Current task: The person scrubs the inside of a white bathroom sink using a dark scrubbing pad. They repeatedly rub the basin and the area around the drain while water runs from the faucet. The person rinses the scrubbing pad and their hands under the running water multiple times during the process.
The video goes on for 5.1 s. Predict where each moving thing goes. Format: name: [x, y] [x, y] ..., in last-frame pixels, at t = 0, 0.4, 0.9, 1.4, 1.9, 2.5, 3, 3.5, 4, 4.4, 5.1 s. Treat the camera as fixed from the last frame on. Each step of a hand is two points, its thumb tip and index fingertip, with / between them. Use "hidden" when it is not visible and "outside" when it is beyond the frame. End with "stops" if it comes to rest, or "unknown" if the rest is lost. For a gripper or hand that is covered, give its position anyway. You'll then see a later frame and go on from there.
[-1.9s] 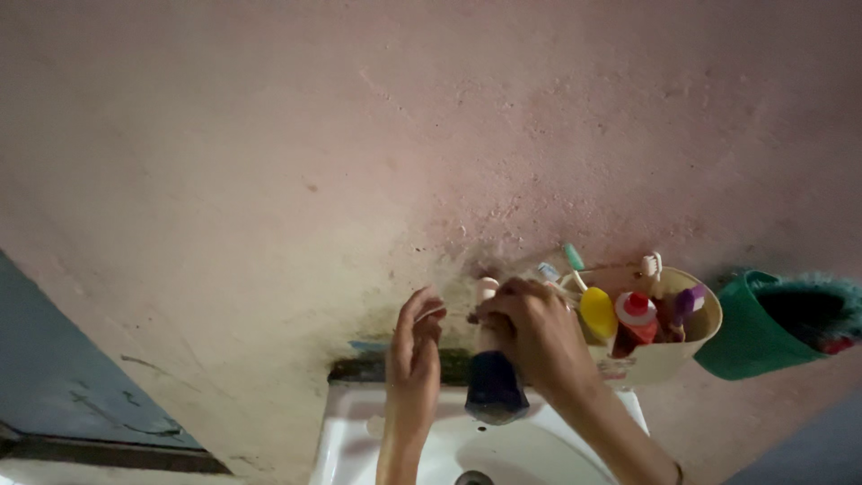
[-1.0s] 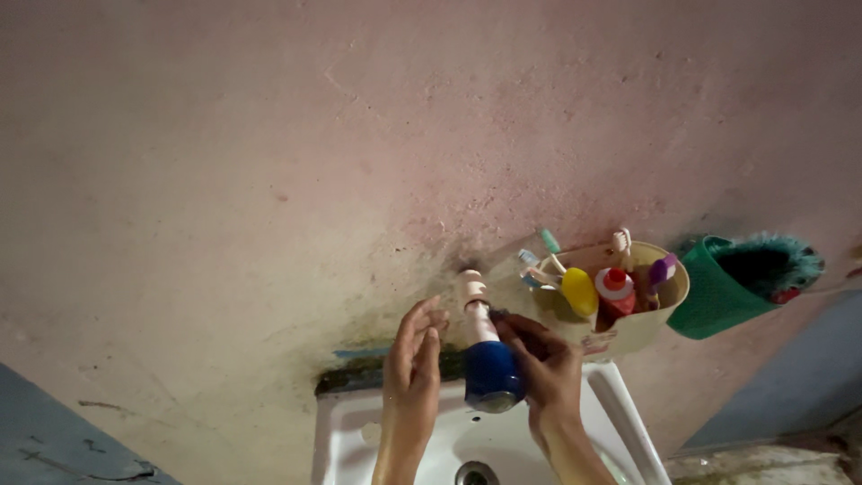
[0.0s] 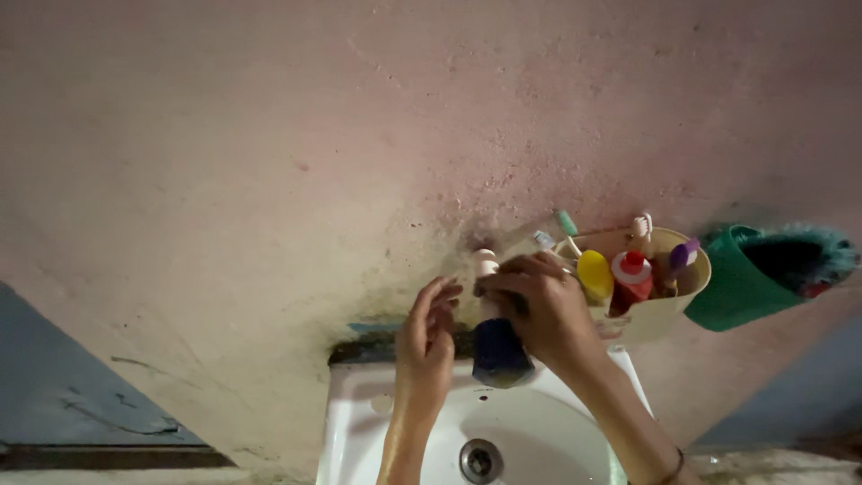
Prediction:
dark scrubbing pad: [509, 302] [497, 290] [502, 298] [493, 290] [478, 290] [372, 278] [440, 314] [458, 298] stops
left hand: [443, 313]/[448, 276] [450, 306]/[456, 271] [471, 302]/[459, 265] [433, 297]/[444, 264] [439, 303]/[437, 269] [376, 289]/[379, 263] [457, 308]/[454, 287] [475, 295]/[470, 276] stops
right hand: [493, 296]/[484, 279] [492, 292]/[481, 285] [498, 302]/[489, 295] [488, 291]/[484, 287] [456, 286]/[461, 276] [469, 260]/[477, 258] [526, 292]/[534, 286] [534, 291]/[522, 297] stops

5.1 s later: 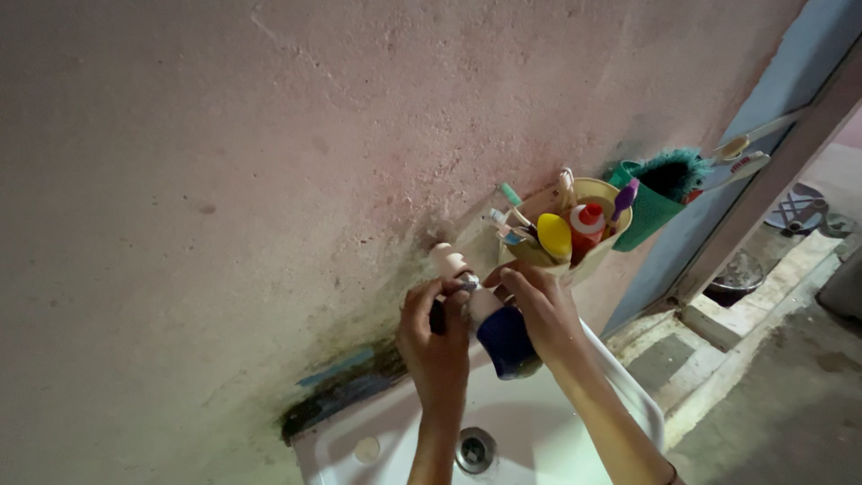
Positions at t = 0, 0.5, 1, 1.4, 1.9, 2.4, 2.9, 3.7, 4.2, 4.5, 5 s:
dark scrubbing pad: [446, 309] [450, 316] [446, 321] [451, 329] [447, 317] [450, 326] [448, 333] [457, 345] stops
left hand: [457, 295]/[452, 284] [463, 300]/[460, 288] [460, 305]/[458, 295] [466, 316]/[463, 303] [464, 307]/[463, 295] [463, 312]/[460, 298] [461, 318]/[459, 309] [462, 313]/[477, 324] [453, 302]/[472, 308] [453, 300]/[466, 301] [454, 297]/[465, 303]

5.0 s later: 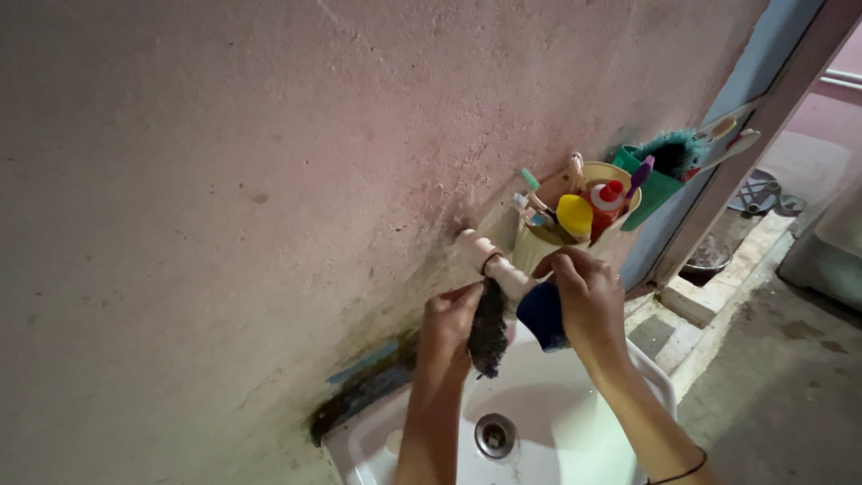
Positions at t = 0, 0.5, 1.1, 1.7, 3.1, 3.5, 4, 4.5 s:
left hand: [482, 284]/[491, 289] [480, 285]/[487, 289] [488, 284]/[498, 286] [485, 284]/[491, 285] [482, 292]/[485, 298] [499, 289]/[493, 285] [500, 296]/[494, 288] [510, 302]/[502, 293]

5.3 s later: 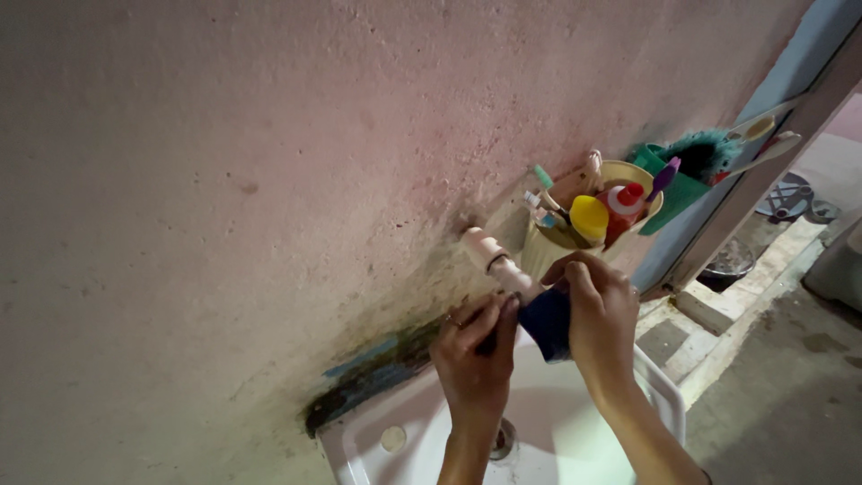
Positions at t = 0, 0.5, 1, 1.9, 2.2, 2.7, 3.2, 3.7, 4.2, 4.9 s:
dark scrubbing pad: [490, 337] [496, 333] [485, 320] [486, 325] [481, 320] [478, 316] [487, 307] [491, 308] [490, 317] [493, 316]
left hand: [512, 307]/[506, 294] [518, 301]/[511, 291] [488, 294]/[491, 284] [497, 303]/[506, 289] [497, 303]/[478, 272] [493, 309]/[465, 277] [507, 299]/[470, 262] [507, 301]/[442, 245] [505, 311]/[438, 249] [507, 304]/[447, 242]

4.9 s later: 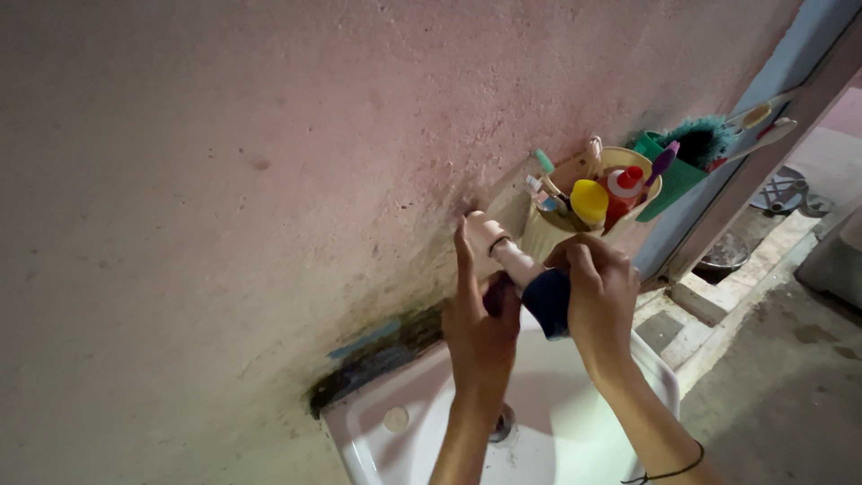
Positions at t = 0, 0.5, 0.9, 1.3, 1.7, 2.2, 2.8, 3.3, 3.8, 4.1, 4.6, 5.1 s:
dark scrubbing pad: [497, 295] [492, 293] [495, 292] [500, 304] [499, 306] [496, 303] [492, 293] [494, 304] [498, 311] [497, 315] [497, 327] [499, 308]
left hand: [511, 283]/[452, 223] [509, 277]/[444, 230] [505, 278]/[448, 233] [509, 288]/[451, 240] [506, 290]/[447, 244] [506, 287]/[442, 240] [511, 280]/[452, 229] [507, 284]/[448, 241] [512, 286]/[524, 278] [508, 284]/[519, 270] [508, 281]/[517, 269] [510, 281]/[519, 275]

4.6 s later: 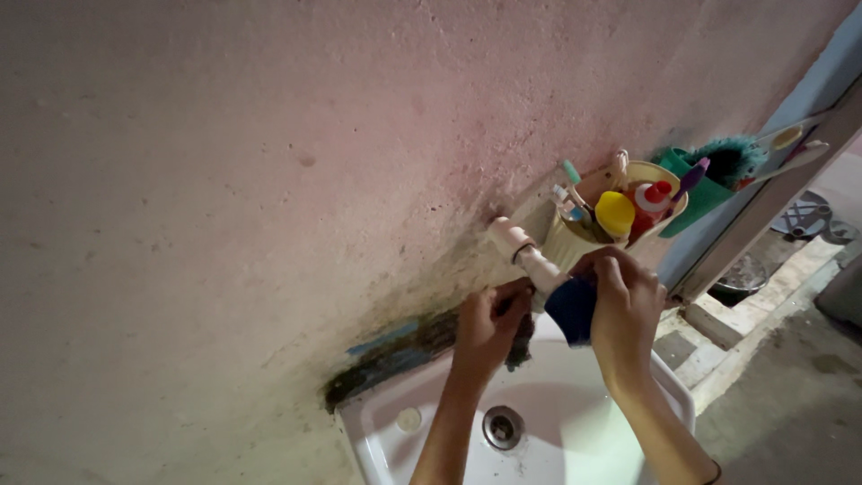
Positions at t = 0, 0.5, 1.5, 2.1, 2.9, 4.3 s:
dark scrubbing pad: [517, 331] [520, 313] [523, 329] [500, 345] [525, 332] [481, 339]
left hand: [531, 286]/[540, 275] [533, 287]/[542, 281] [531, 287]/[507, 290] [503, 331]/[480, 313] [537, 263]/[556, 254] [501, 345]/[468, 317]
right hand: [606, 259]/[581, 271] [608, 261]/[580, 268] [607, 262]/[581, 271] [521, 361]/[519, 329] [550, 330]/[551, 311] [555, 344]/[524, 329]

